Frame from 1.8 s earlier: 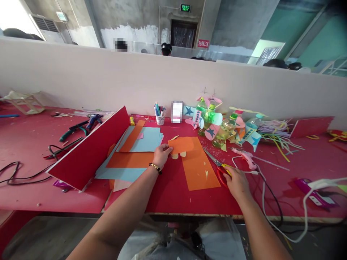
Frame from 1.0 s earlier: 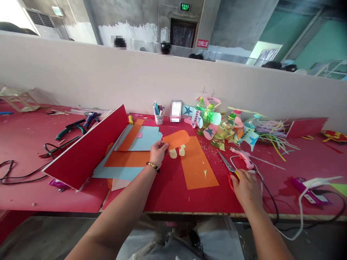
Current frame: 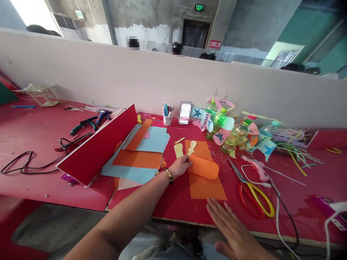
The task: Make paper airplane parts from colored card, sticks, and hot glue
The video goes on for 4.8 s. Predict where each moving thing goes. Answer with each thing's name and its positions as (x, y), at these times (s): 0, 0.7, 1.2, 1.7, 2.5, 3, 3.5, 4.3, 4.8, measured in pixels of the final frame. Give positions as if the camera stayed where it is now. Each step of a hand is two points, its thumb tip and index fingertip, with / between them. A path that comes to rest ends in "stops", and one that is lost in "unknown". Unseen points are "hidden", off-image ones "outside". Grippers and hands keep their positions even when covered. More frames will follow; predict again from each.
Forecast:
rounded orange card piece: (204, 167) (200, 163) (203, 155) (207, 154) (219, 147) (221, 144) (221, 145) (221, 145) (218, 146)
large orange card sheet: (205, 181) (205, 181) (205, 181) (205, 181) (205, 181) (209, 174) (208, 159) (201, 157) (201, 157)
pale yellow paper cutout: (178, 149) (178, 149) (180, 151) (178, 151) (199, 141) (198, 137) stops
left hand: (195, 163)/(194, 163) (193, 160)/(191, 159) (179, 150)/(177, 148) (176, 151)/(178, 148) (195, 141)/(197, 137) (205, 174)/(204, 158) (209, 163)/(206, 151) (179, 140)/(178, 140) (178, 142)/(179, 142)
right hand: (216, 247)/(207, 209) (205, 162)/(208, 151) (210, 157)/(212, 158) (213, 157)/(214, 156) (224, 151)/(225, 151) (226, 150)/(227, 150) (225, 150)/(226, 151) (225, 150)/(226, 151) (222, 151)/(223, 150)

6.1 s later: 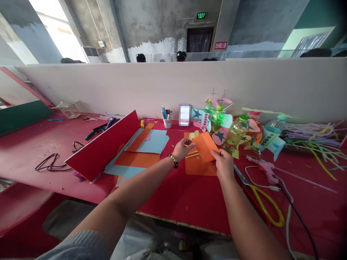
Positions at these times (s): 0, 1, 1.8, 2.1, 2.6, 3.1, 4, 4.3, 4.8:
rounded orange card piece: (205, 147) (176, 161) (164, 166) (172, 175) (181, 187) stops
rounded orange card piece: hidden (199, 150) (206, 152) (201, 154) (197, 150) (197, 150) (198, 149) stops
large orange card sheet: (199, 160) (199, 160) (199, 160) (199, 160) (199, 160) (199, 160) (186, 148) (179, 142) (178, 143)
small wooden stick: (192, 152) (192, 152) (192, 152) (192, 152) (192, 155) (200, 164) (214, 167) (212, 167) (212, 165)
left hand: (195, 145)/(192, 144) (175, 151)/(172, 152) (171, 152)/(167, 155) (177, 165)/(183, 162) (183, 172)/(188, 161) (188, 171)/(195, 162) (177, 169)/(182, 166) (167, 156)/(171, 152) (203, 171)/(206, 162)
right hand: (211, 150)/(213, 153) (209, 152)/(212, 152) (214, 157)/(217, 152) (208, 156)/(209, 151) (198, 156)/(195, 157) (206, 169)/(206, 167) (218, 175)/(217, 173) (216, 175)/(215, 173) (213, 173)/(213, 172)

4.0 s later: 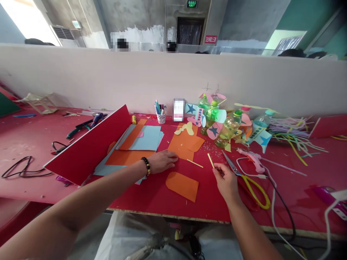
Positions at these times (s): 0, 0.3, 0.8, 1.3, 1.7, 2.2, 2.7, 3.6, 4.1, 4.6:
rounded orange card piece: (182, 186) (182, 186) (182, 186) (181, 176) (188, 162) (185, 160) (186, 159) stops
large orange card sheet: (183, 144) (175, 137) stops
small wooden stick: (211, 161) (209, 161) (209, 159) (205, 160) (197, 162) (193, 161) (194, 160) stops
left hand: (175, 165)/(179, 162) (164, 153)/(167, 148) (200, 165)/(202, 157) (183, 196)/(187, 180) (189, 171)/(191, 166) (190, 171)/(195, 165) (189, 171)/(198, 165) stops
right hand: (214, 168)/(213, 166) (212, 169)/(211, 166) (210, 167)/(209, 166) (207, 169)/(207, 170) (200, 168)/(201, 173) (197, 169)/(199, 171) (197, 170)/(199, 173) (199, 171)/(201, 172) (200, 170)/(202, 171) (203, 168)/(205, 170)

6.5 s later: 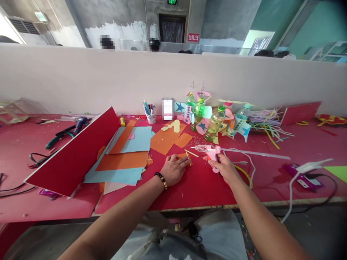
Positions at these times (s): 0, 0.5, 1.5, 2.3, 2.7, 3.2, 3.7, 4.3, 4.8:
pink hot glue gun: (210, 152) (206, 154) (204, 156) (204, 155) (204, 156) (204, 156) (205, 157) (207, 159) (208, 160)
right hand: (209, 160)/(207, 156) (205, 161)/(204, 158) (204, 162)/(204, 157) (203, 162)/(203, 158) (204, 162)/(204, 158) (203, 162)/(204, 158) (204, 164)/(204, 160) (206, 166)/(205, 161) (207, 167)/(205, 164)

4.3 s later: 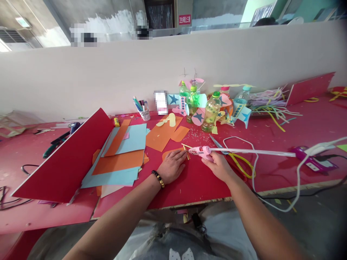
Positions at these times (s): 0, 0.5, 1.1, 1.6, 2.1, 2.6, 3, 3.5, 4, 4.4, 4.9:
pink hot glue gun: (203, 152) (204, 153) (206, 156) (209, 158) (220, 149) (238, 140) (234, 141) (231, 146) stops
right hand: (203, 159)/(202, 154) (205, 160)/(203, 156) (207, 163)/(204, 158) (210, 165)/(208, 160) (220, 157)/(217, 157) (235, 147)/(238, 150) (235, 146)/(239, 153) (209, 154)/(208, 144) (190, 157)/(181, 141) stops

